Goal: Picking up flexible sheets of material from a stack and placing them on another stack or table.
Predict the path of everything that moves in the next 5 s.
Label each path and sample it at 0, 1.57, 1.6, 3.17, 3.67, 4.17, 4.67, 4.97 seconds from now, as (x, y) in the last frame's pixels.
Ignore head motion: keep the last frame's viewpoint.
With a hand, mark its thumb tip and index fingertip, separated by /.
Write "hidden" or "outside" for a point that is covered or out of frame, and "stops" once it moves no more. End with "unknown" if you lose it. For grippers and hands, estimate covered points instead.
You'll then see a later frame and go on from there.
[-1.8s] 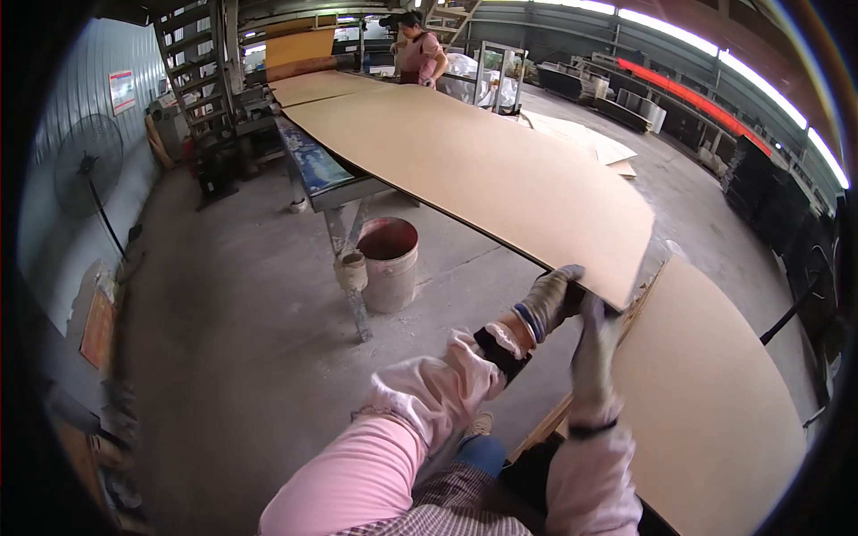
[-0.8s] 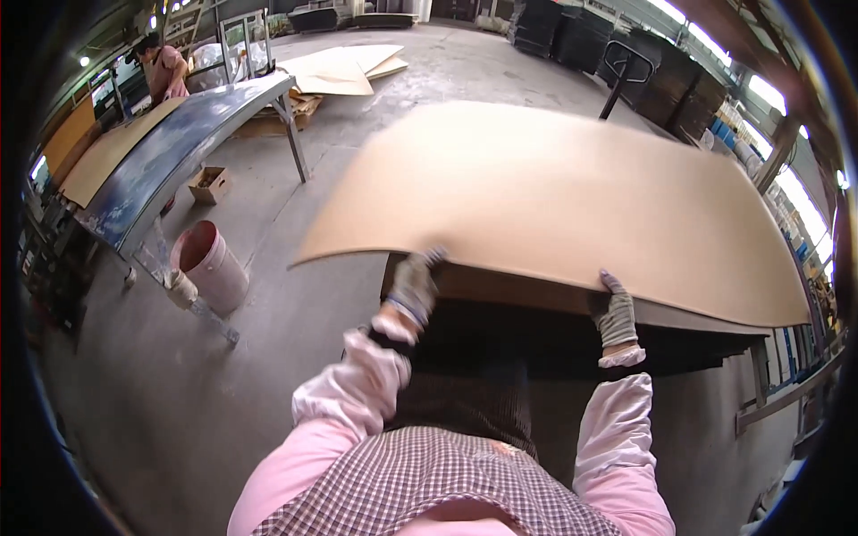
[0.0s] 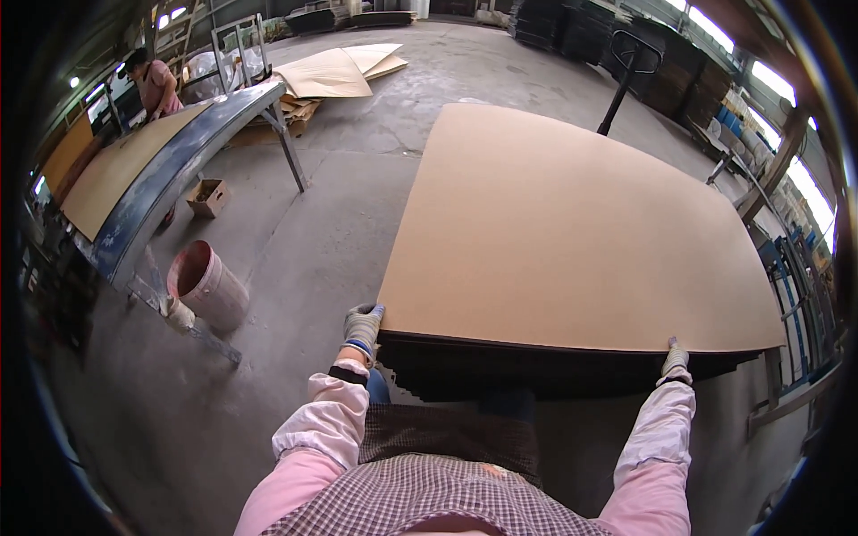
tan flexible sheet: (570, 234) (543, 227) (543, 227) hidden hidden hidden hidden hidden
tan flexible sheet: (121, 167) (121, 167) (121, 167) (589, 212) (586, 231) (584, 223) (590, 236) (596, 242)
left hand: (383, 307)/(378, 307) (218, 332)/(223, 335) (204, 337)/(215, 339) (378, 285)/(381, 278) (404, 312)/(398, 303) (388, 312)/(382, 310) (402, 287)/(388, 283) (398, 281)/(385, 276)
right hand: (670, 336)/(668, 350) (618, 328)/(621, 335) (615, 326)/(618, 333) (636, 320)/(652, 302) (658, 332)/(657, 332) (654, 314)/(653, 320) (647, 324)/(645, 326) (645, 323)/(642, 329)

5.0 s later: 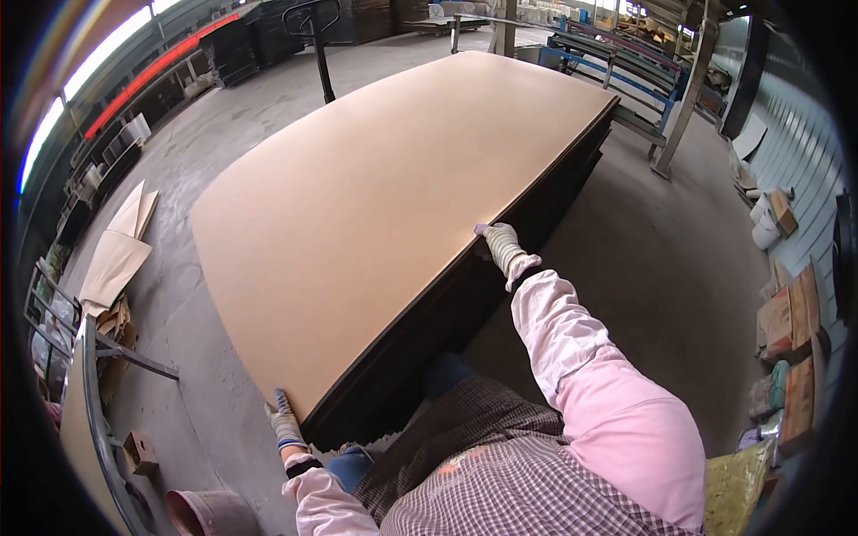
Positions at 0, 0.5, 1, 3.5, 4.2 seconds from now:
tan flexible sheet: (382, 208) (373, 202) (577, 135) stops
tan flexible sheet: (80, 435) (80, 435) (80, 435) (213, 461) (287, 405)
left hand: (278, 390)/(271, 392) (279, 396)/(266, 401) (224, 533)/outside (422, 413)/(401, 402) outside
right hand: (475, 228)/(479, 233) (475, 227)/(487, 230) (506, 206)/(520, 208) (510, 374)/(448, 389) (581, 180)/(566, 174)

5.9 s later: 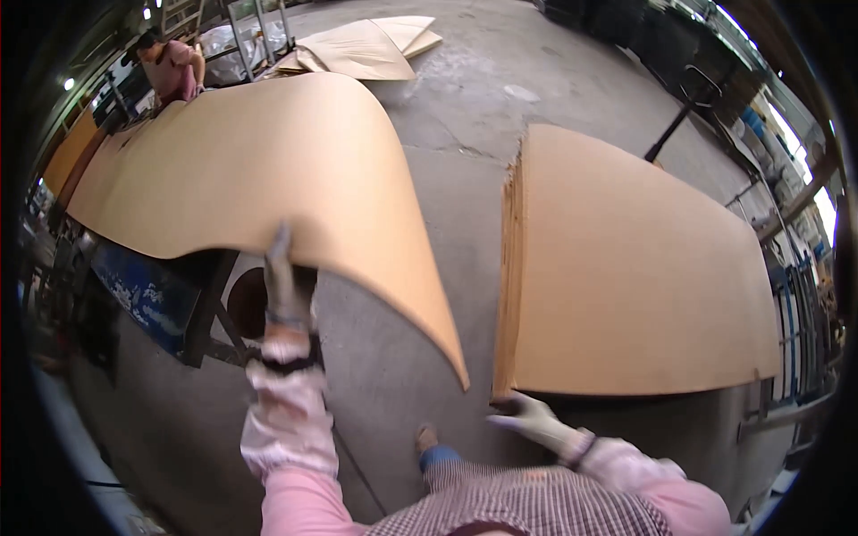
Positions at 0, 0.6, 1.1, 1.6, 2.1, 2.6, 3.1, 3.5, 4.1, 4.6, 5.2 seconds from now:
tan flexible sheet: (268, 167) (665, 190) (787, 326) (684, 292) (660, 284) (666, 292) (703, 310) (746, 304) (713, 294) (690, 302) (658, 282)
left hand: (284, 236)/(295, 225) (149, 320)/(162, 298) (409, 342)/(394, 329) (489, 389)/(490, 373) (468, 371)/(457, 367) (500, 374)/(465, 362) (633, 379)/(631, 350) (616, 370)/(617, 345) (620, 376)/(621, 351) (565, 392)/(562, 372) (625, 386)/(594, 398)
right hand: (508, 415)/(506, 397) (797, 251)/(798, 234) unknown

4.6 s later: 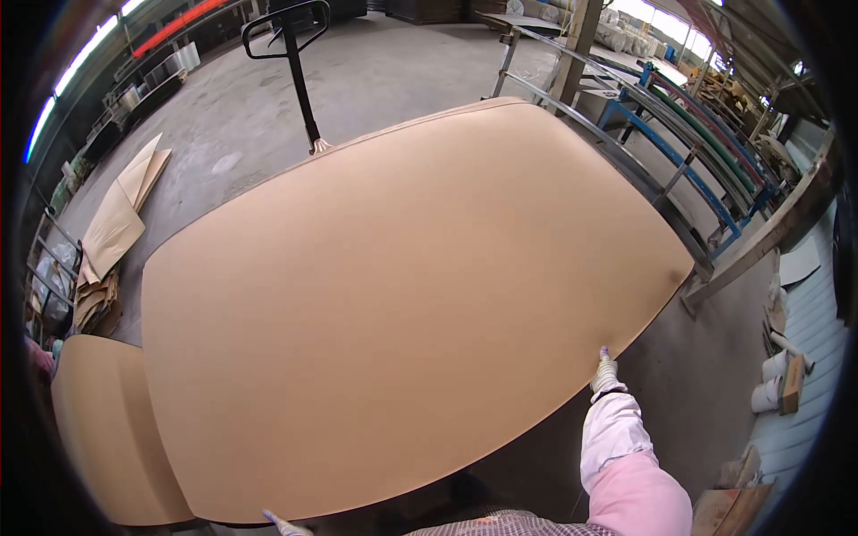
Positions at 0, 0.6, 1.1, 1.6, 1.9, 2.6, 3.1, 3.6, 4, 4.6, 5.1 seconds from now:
tan flexible sheet: (402, 308) (322, 328) (238, 353) stops
tan flexible sheets: (110, 429) (110, 429) (110, 429) (110, 429) (110, 429) (118, 474) (113, 465) (111, 468) (106, 458) (92, 450) hidden
left hand: (273, 499)/(254, 486) (299, 492)/(294, 502) (210, 525)/(221, 524) outside outside unknown
right hand: (602, 346)/(604, 356) (577, 333)/(592, 332) (320, 427)/(322, 411) (202, 463)/(198, 456) (181, 495)/(180, 490) (197, 533)/(196, 529) outside/(200, 532) outside outside (161, 502)/(165, 500) unknown

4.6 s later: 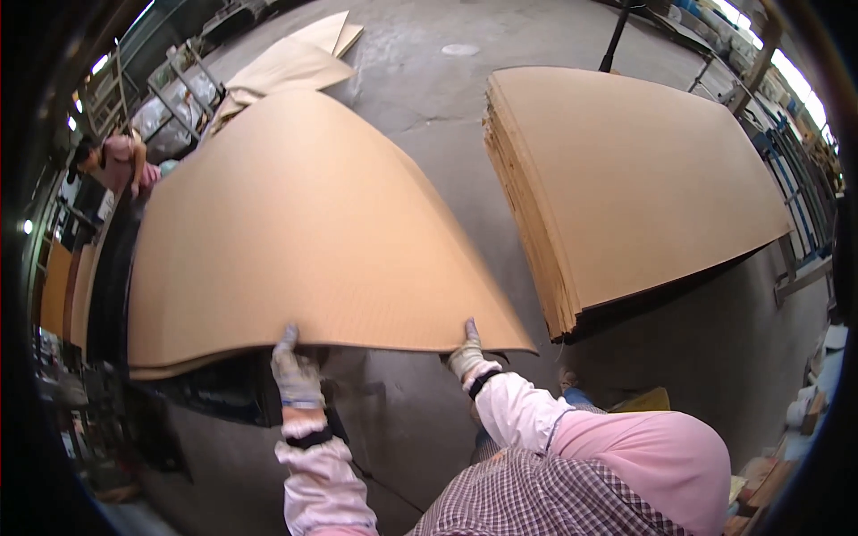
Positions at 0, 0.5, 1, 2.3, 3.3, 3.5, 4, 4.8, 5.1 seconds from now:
tan flexible sheets: (308, 234) (256, 107) (697, 199) (665, 163) (679, 182) (679, 182) (679, 182) hidden hidden
tan flexible sheet: (83, 288) (83, 288) (83, 288) (83, 288) (238, 201) (359, 48) (671, 97) (677, 176) (652, 185)
left hand: (290, 328)/(292, 322) (199, 358)/(205, 344) (266, 403)/(277, 382) (570, 303)/(555, 313) (276, 253)/(287, 233) (227, 196)/(254, 157) (321, 397)/(334, 371) (578, 307)/(571, 302) (511, 354)/(506, 346)
right hand: (467, 321)/(457, 322) (298, 60)/(330, 7) unknown

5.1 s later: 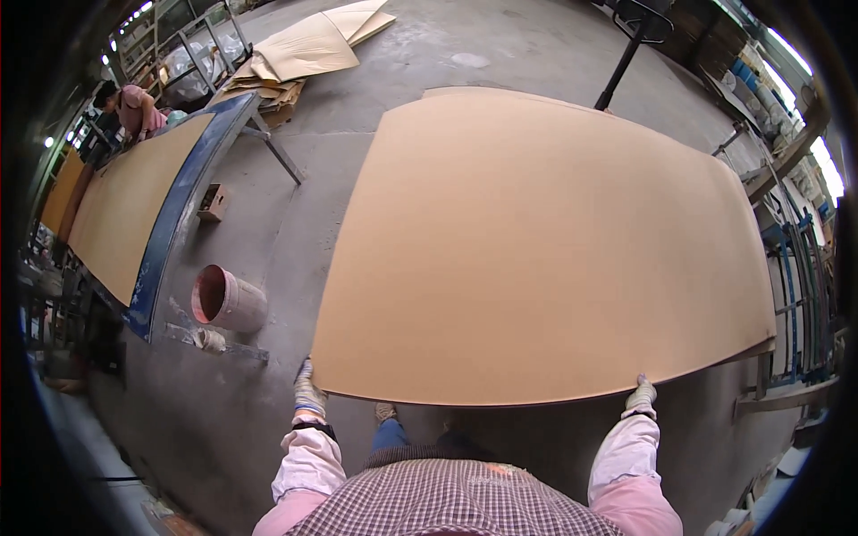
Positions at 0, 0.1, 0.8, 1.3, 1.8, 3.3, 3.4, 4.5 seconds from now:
tan flexible sheet: (536, 248) (543, 239) (550, 256) (581, 274) (525, 242) hidden hidden hidden
tan flexible sheet: (127, 208) (127, 208) (127, 208) (127, 208) (127, 208) (424, 230) (452, 223) (563, 238)
left hand: (306, 359)/(314, 352) (333, 348)/(333, 346) (356, 330)/(350, 322) (366, 332)/(362, 328) (301, 334)/(279, 345) (180, 331)/(187, 318) (193, 324)/(199, 311) (365, 339)/(365, 337)
right hand: (640, 371)/(638, 374) (642, 363)/(638, 370) (640, 347)/(638, 370) (644, 366)/(641, 385) (638, 367)/(641, 370) unknown

